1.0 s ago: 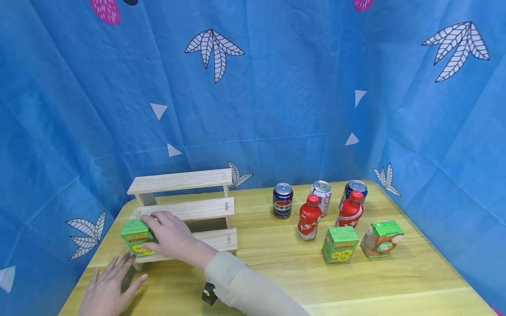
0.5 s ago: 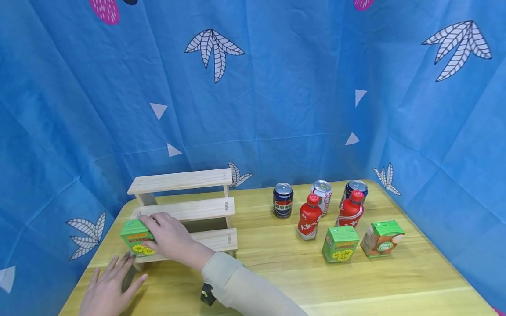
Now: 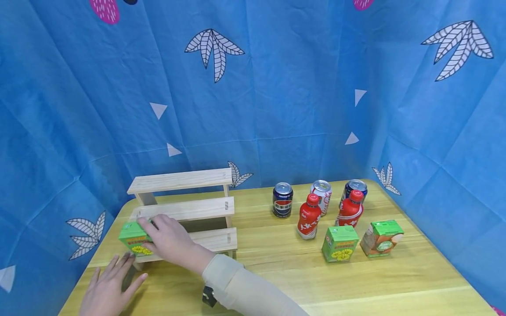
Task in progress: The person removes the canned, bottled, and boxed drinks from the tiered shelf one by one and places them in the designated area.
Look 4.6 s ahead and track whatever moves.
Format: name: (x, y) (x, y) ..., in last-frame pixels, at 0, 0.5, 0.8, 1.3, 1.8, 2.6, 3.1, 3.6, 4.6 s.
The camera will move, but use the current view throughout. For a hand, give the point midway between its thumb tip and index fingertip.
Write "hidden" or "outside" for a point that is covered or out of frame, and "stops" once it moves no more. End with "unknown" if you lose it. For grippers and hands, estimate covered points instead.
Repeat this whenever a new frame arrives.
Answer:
green chrysanthemum tea carton: (138, 239) (137, 240) (137, 241) (135, 238) (154, 233) (185, 226) (204, 225) (222, 226) (256, 228)
right hand: (143, 232) (141, 233) (140, 233) (141, 231) (159, 226) (188, 220) (206, 220) (224, 220) (256, 224)

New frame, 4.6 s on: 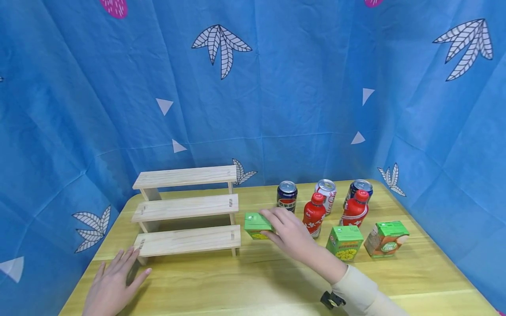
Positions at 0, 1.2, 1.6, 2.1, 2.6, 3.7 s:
green chrysanthemum tea carton: (260, 226) (283, 239) (284, 242) (289, 242) stops
right hand: (261, 222) (284, 234) (285, 236) (290, 235) (294, 232) (296, 232)

